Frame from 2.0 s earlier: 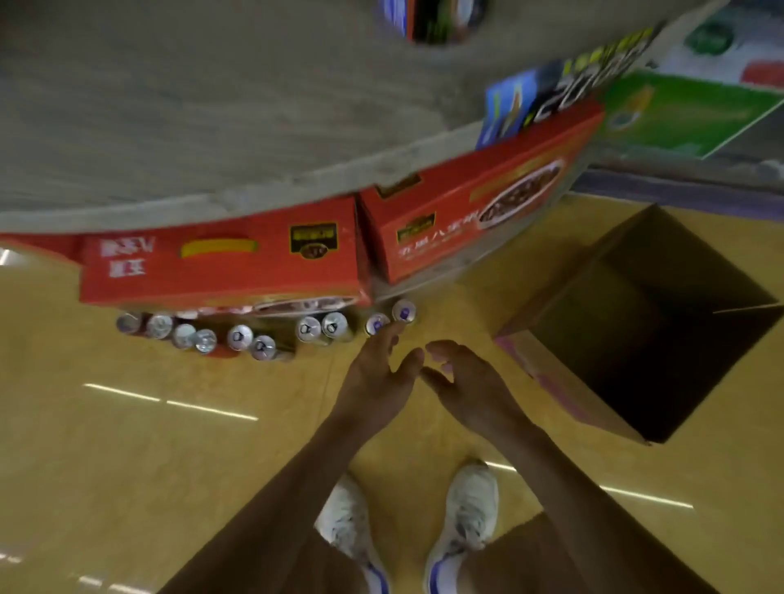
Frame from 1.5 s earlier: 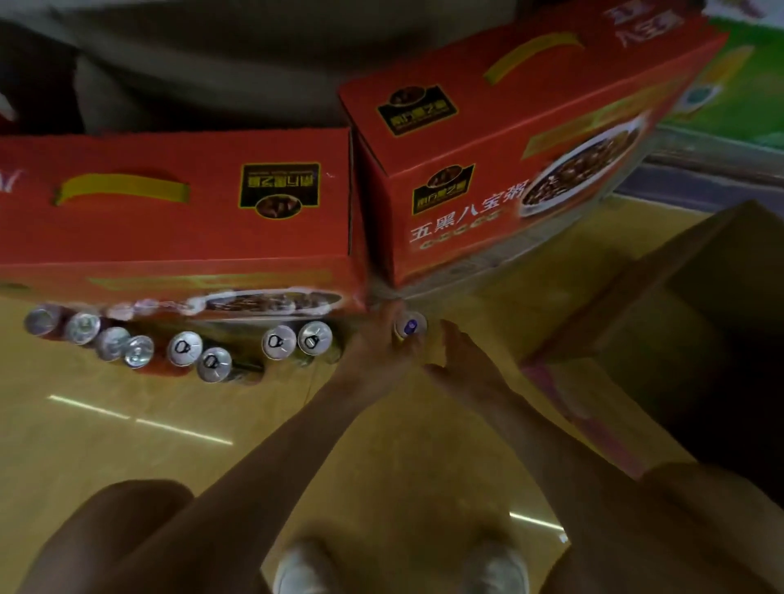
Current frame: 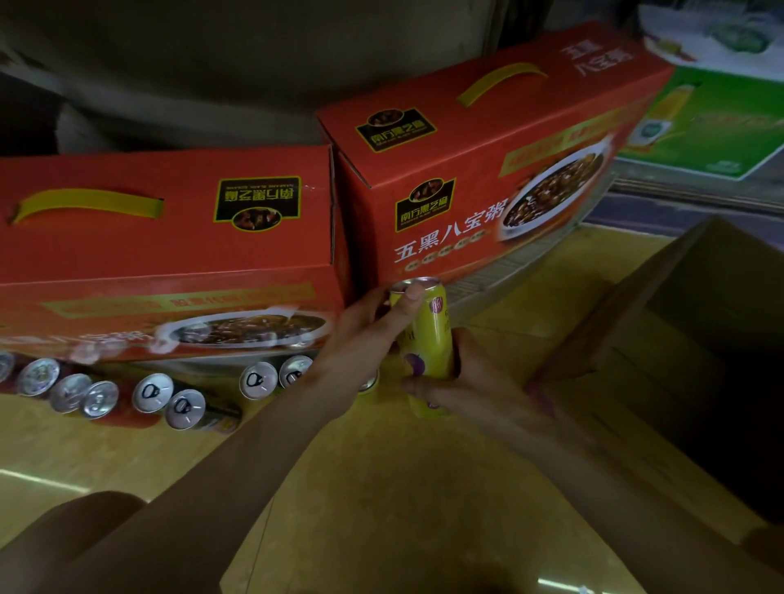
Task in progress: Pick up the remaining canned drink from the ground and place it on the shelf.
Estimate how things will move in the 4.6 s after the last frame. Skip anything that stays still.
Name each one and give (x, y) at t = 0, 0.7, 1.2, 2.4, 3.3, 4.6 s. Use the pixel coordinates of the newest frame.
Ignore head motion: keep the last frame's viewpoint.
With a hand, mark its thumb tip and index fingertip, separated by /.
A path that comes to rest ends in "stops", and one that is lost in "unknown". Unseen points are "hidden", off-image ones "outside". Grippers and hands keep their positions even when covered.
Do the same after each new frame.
yellow RIO Light can: (425, 345) (436, 312) (433, 315) hidden hidden hidden
left hand: (423, 278)/(423, 277) (462, 328)/(417, 283) (455, 342)/(426, 293) unknown

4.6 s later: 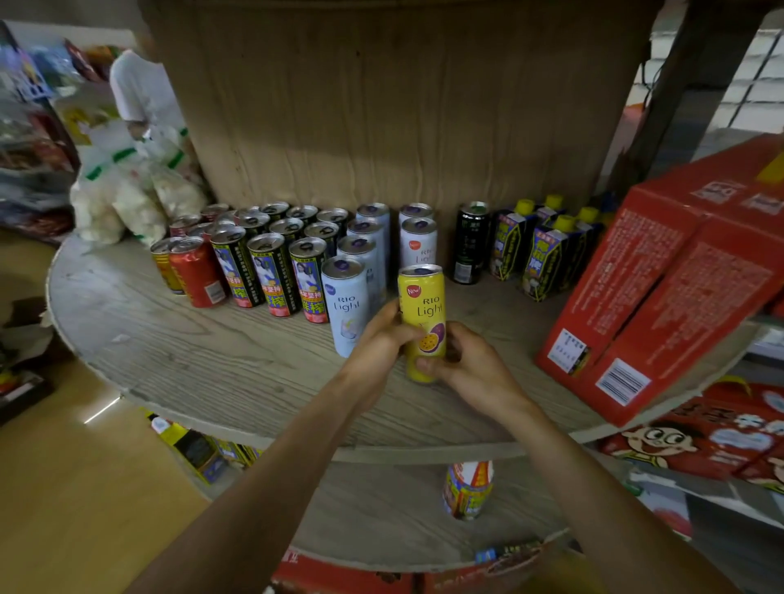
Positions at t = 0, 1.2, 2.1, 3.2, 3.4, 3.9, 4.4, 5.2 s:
yellow RIO Light can: (423, 323) (420, 279) stops
left hand: (426, 337)/(428, 311) (439, 291)/(407, 260) (419, 332)/(406, 305) outside outside outside outside outside
right hand: (415, 364)/(422, 332) (417, 318)/(420, 297) (411, 352)/(413, 351) outside outside outside outside outside

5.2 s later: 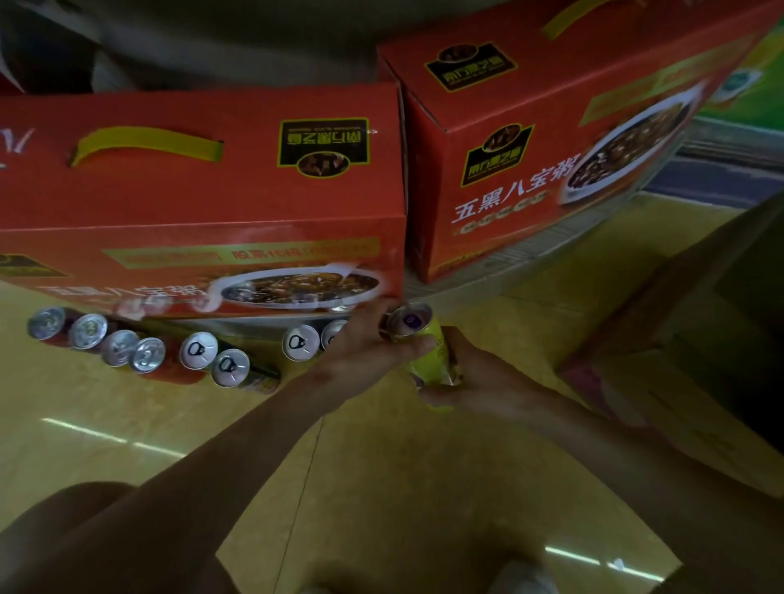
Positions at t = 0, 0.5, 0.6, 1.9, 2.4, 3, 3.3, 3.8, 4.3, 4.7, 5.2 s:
yellow RIO Light can: (426, 353) (436, 356) (438, 356) (485, 541) hidden hidden hidden hidden hidden hidden hidden
left hand: (433, 339)/(422, 319) (448, 317)/(442, 299) (445, 310)/(441, 297) (509, 496)/(488, 473) unknown
right hand: (417, 390)/(423, 341) (420, 374)/(422, 339) (427, 384)/(427, 347) outside/(470, 552) unknown

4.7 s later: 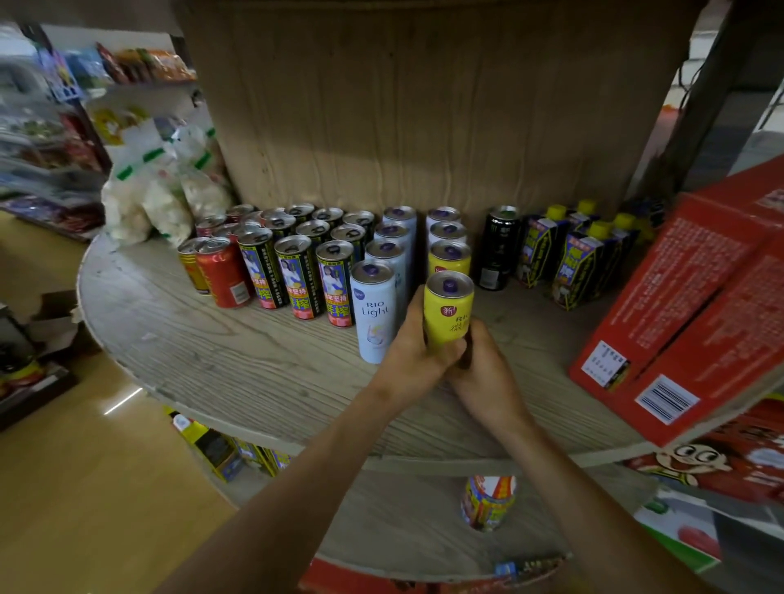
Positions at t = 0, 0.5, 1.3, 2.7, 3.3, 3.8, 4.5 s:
yellow RIO Light can: (447, 318) (448, 315) (449, 310) (463, 322) (463, 322) hidden hidden
left hand: (465, 343)/(441, 292) (463, 334)/(434, 296) (461, 336)/(423, 299) (289, 556)/(306, 507) outside outside outside
right hand: (430, 360)/(446, 327) (437, 358)/(450, 324) (429, 356)/(450, 317) (282, 577)/(293, 555) outside outside outside

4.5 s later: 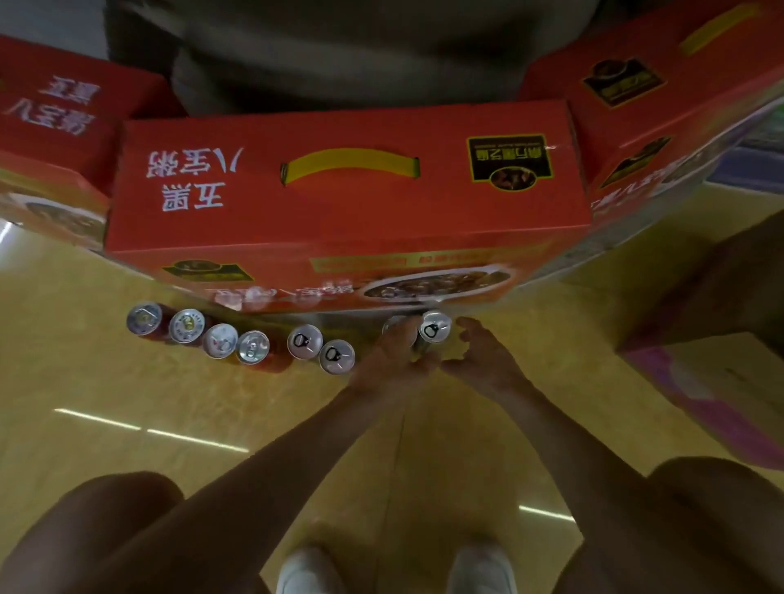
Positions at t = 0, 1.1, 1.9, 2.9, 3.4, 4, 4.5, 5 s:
black coconut drink can: (432, 332) (439, 356) (447, 365) outside hidden hidden hidden hidden
left hand: (442, 349)/(428, 328) (450, 386)/(450, 329) (461, 406)/(459, 358) outside unknown
right hand: (439, 365)/(458, 320) (437, 336)/(434, 312) (461, 324)/(440, 314) (628, 468)/(553, 451) unknown

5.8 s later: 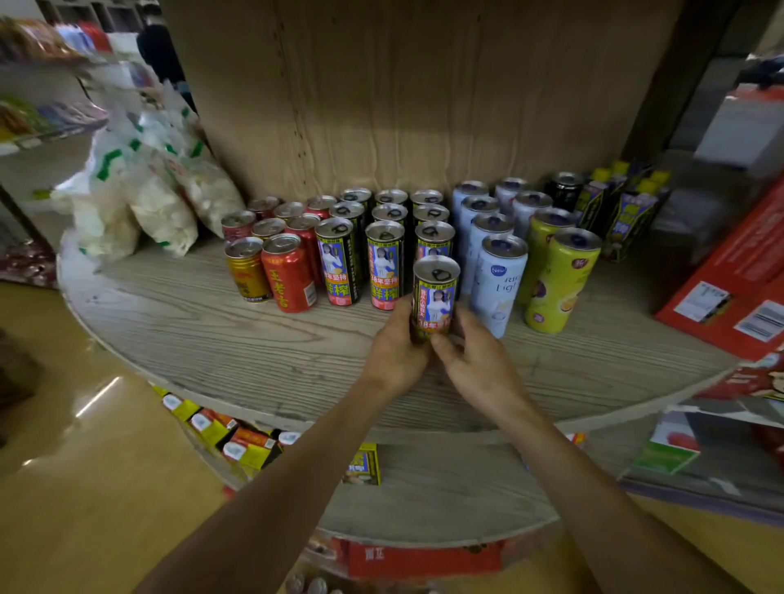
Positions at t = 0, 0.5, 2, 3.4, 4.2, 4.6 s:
black coconut drink can: (434, 300) (436, 291) (413, 304) hidden hidden hidden
left hand: (442, 344)/(427, 300) (445, 335)/(427, 296) (404, 413)/(402, 372) outside outside outside/(425, 590)
right hand: (436, 337)/(438, 302) (445, 346)/(446, 301) (407, 429)/(399, 417) outside outside outside

